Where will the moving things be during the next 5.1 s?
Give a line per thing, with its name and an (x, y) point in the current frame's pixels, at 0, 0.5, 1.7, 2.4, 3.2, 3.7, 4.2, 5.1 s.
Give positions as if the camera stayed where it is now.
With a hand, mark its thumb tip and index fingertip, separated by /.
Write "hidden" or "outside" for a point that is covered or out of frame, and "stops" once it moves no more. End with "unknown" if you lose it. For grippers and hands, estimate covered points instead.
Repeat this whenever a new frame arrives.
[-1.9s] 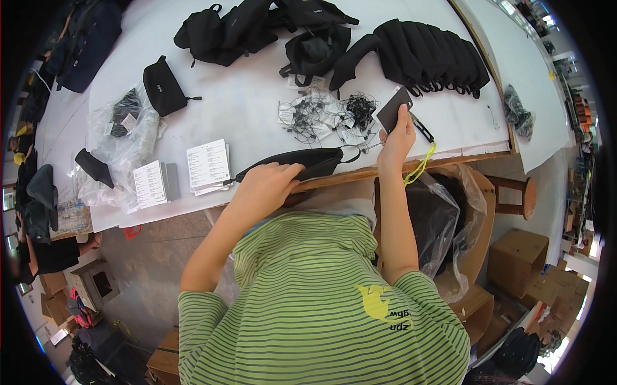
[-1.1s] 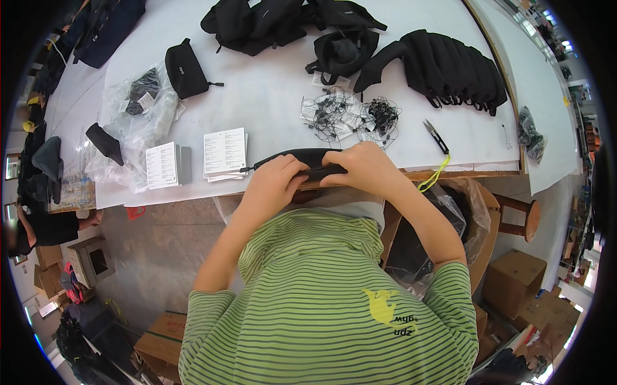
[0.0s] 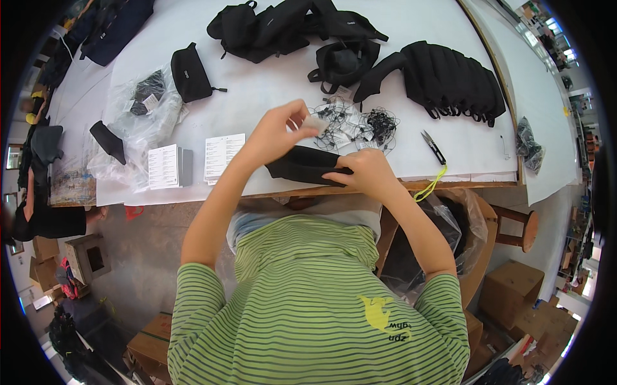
black zippered pouch: (308, 166) (310, 171) (315, 179) (305, 173) (269, 153) (287, 144) (301, 167) (438, 112)
left hand: (314, 131)/(305, 124) (301, 168)/(300, 157) (331, 190)/(332, 169) (320, 178)/(321, 164) (274, 146)/(289, 146) (278, 146)/(289, 138) (264, 176)/(265, 136) (300, 151)/(301, 146)
right hand: (328, 178)/(344, 170) (329, 175)/(338, 161) (346, 131)/(348, 118) (339, 128)/(341, 122) (312, 194)/(312, 189) (309, 204)/(309, 176) (338, 216)/(327, 218) (464, 136)/(465, 128)

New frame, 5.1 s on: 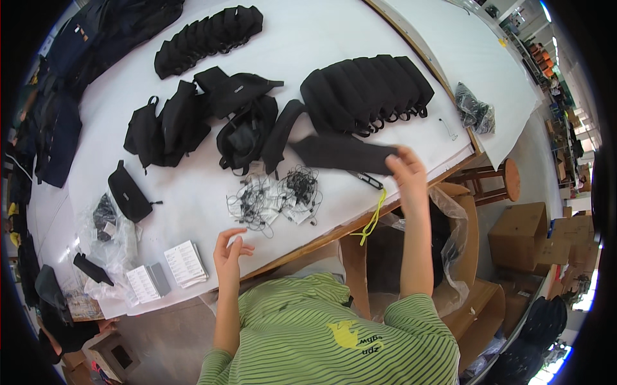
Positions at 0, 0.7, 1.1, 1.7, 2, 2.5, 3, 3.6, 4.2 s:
black zippered pouch: (347, 154) (422, 77) (417, 79) stops
black and white hang tag cards: hidden hidden hidden hidden hidden hidden hidden (192, 271) (215, 273)
thin black tag string: hidden hidden hidden hidden (315, 190) (315, 186) (319, 179) (237, 239) (230, 250)
left hand: (239, 238)/(240, 232) (242, 246)/(245, 244) (175, 260)/(159, 255) (181, 259)/(163, 255) (181, 257)/(164, 251) (181, 256)/(164, 252) (172, 264)/(166, 268) (194, 268)/(183, 259) (220, 269)/(213, 265)
right hand: (389, 157)/(389, 146) (435, 86)/(436, 94) (344, 161)/(345, 157) (324, 212)/(324, 207) (322, 192)/(327, 189) (329, 176)/(331, 175) (327, 167)/(329, 165) (255, 219)/(256, 214) (237, 251)/(237, 247)

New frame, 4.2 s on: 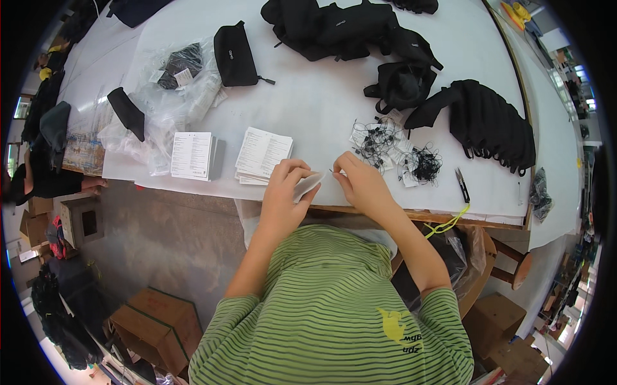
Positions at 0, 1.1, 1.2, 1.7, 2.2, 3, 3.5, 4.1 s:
black zippered pouch: (234, 56) (234, 56) (234, 56) (234, 56) (234, 56) (234, 56) (337, 124) (331, 134)
black and white hang tag cards: (308, 186) (322, 193) (324, 193) (328, 222) (356, 185) (358, 202) (359, 195) (353, 200)
thin black tag string: (331, 172) (341, 181) (342, 180) (341, 205) hidden hidden hidden hidden
left hand: (317, 185)/(312, 176) (330, 188)/(331, 180) (331, 188)/(332, 181) (334, 204)/(335, 203) (267, 94)/(269, 81) (327, 94)/(330, 77) (341, 173)/(346, 161) (333, 177)/(326, 174)
right hand: (338, 177)/(341, 173) (346, 188)/(349, 183) (346, 188)/(350, 183) (346, 209)/(350, 202) (354, 196)/(359, 198) (363, 212)/(366, 212) (369, 189)/(372, 188) (359, 186)/(358, 181)

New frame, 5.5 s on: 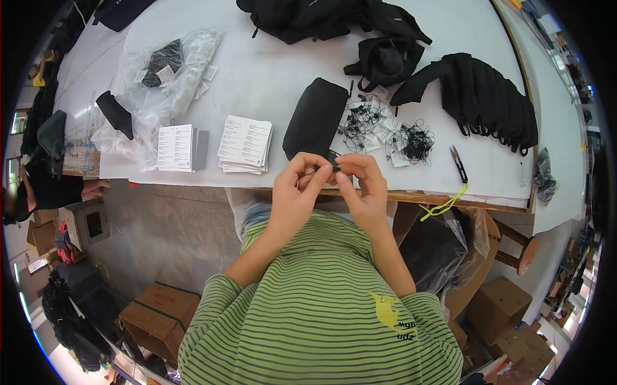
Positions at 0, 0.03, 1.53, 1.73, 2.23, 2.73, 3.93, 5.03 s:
black zippered pouch: (315, 120) (316, 120) (327, 127) (324, 125) (316, 125) (317, 118) (339, 149) (340, 161)
black and white hang tag cards: hidden hidden (353, 198) (373, 188) (362, 189) (373, 173) (443, 166) (440, 157)
thin black tag string: (335, 167) (335, 167) (358, 194) (379, 195) (383, 185) hidden (410, 184) (412, 180)
left hand: (329, 169)/(328, 165) (329, 169)/(328, 166) (323, 142)/(350, 137) (326, 132)/(347, 127) (303, 137)/(310, 125) (304, 127)/(307, 119) (327, 164)/(328, 153) (330, 174)/(330, 163)
right hand: (340, 175)/(341, 162) (340, 176)/(341, 163) (364, 198)/(367, 182) (383, 199)/(387, 186) (396, 192)/(395, 181) (360, 180)/(387, 148) (446, 163)/(436, 156) (455, 156)/(441, 158)

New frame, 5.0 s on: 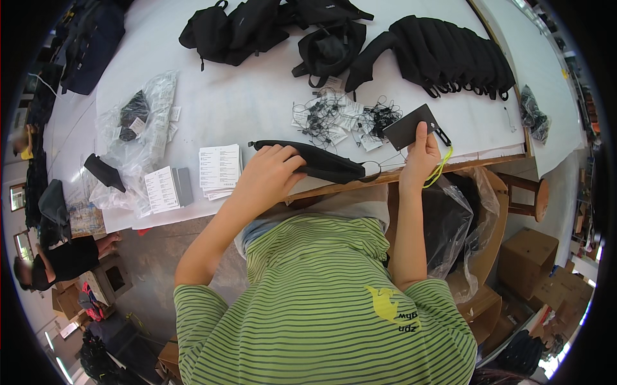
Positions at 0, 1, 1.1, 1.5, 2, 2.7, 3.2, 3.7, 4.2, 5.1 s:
black zippered pouch: (312, 161) (314, 150) (316, 151) (309, 154) (308, 155) (314, 155) (318, 160) (303, 136) (275, 150) (264, 152)
left hand: (302, 177)/(299, 166) (314, 161)/(321, 144) (311, 162)/(313, 149) (325, 107)/(318, 101) (324, 87)/(325, 71) (301, 153)/(300, 145) (304, 155)/(303, 147) (288, 149)/(280, 133) (265, 153)/(273, 140) (253, 158)/(259, 143)
right hand: (425, 122)/(411, 128) (330, 170)/(327, 148) (328, 172)/(325, 149) (332, 170)/(333, 158) (330, 174)/(333, 162) (333, 173)/(334, 164) (343, 168)/(349, 153) (341, 165)/(346, 161) (333, 172)/(323, 176) (336, 204)/(332, 193)

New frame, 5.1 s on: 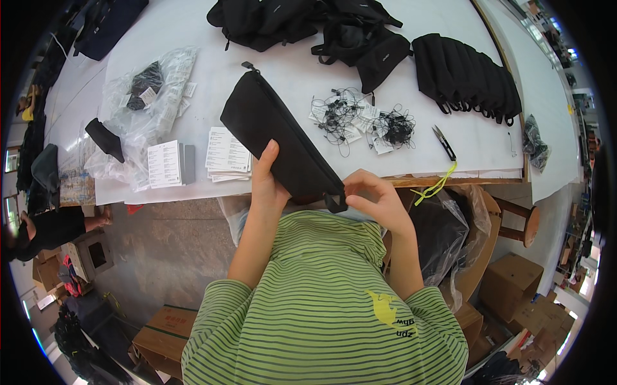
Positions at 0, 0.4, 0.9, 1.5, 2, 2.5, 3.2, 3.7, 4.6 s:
black zippered pouch: (281, 138) (333, 168) (325, 165) (297, 147) (296, 148) (327, 169) (296, 146) (319, 159) (494, 120)
left hand: (270, 142)/(276, 129) (330, 169)/(335, 156) (322, 154)/(332, 152) (289, 134)/(306, 141) (290, 138)/(305, 138) (323, 155)/(331, 149) (286, 136)/(302, 135) (295, 161)/(298, 148) unknown
right hand: (347, 199)/(343, 189) (367, 128)/(357, 117) (350, 139)/(356, 138) (321, 204)/(325, 197) (321, 192)/(321, 186) (350, 152)/(355, 146) (355, 173)/(363, 157) (353, 176)/(356, 161) (506, 153)/(501, 147)

